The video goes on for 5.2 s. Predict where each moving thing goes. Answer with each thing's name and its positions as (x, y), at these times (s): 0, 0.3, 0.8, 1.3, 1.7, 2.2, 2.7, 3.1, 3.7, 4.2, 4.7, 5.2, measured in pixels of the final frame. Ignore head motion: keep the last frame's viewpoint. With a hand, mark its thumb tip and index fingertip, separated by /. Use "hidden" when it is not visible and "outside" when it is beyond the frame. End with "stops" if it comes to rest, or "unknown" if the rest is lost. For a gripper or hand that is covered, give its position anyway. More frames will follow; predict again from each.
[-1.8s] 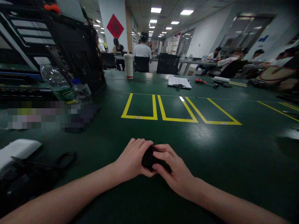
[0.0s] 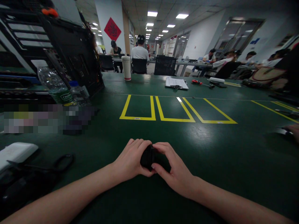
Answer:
right hand: (157, 164)/(153, 148) (157, 169)/(151, 154) (157, 167)/(151, 153) (157, 168)/(152, 153) (156, 165)/(152, 150) (156, 166)/(153, 148) (156, 165)/(153, 148) (157, 166)/(153, 155) (158, 165)/(153, 153) (158, 166)/(152, 157) (157, 167)/(152, 157) (157, 165)/(151, 154)

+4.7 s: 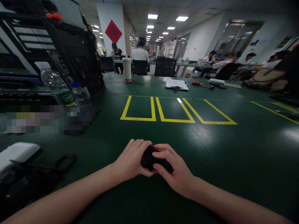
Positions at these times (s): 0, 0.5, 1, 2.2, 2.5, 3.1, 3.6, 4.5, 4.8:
left hand: (154, 171)/(155, 146) (154, 172)/(154, 147) (155, 173)/(154, 147) (157, 177)/(154, 151) stops
right hand: (158, 167)/(153, 157) (158, 165)/(152, 154) (156, 166)/(152, 155) (156, 167)/(153, 154) (156, 172)/(153, 158) (157, 170)/(154, 158) (157, 170)/(154, 158) (156, 175)/(153, 158) (155, 170)/(155, 156)

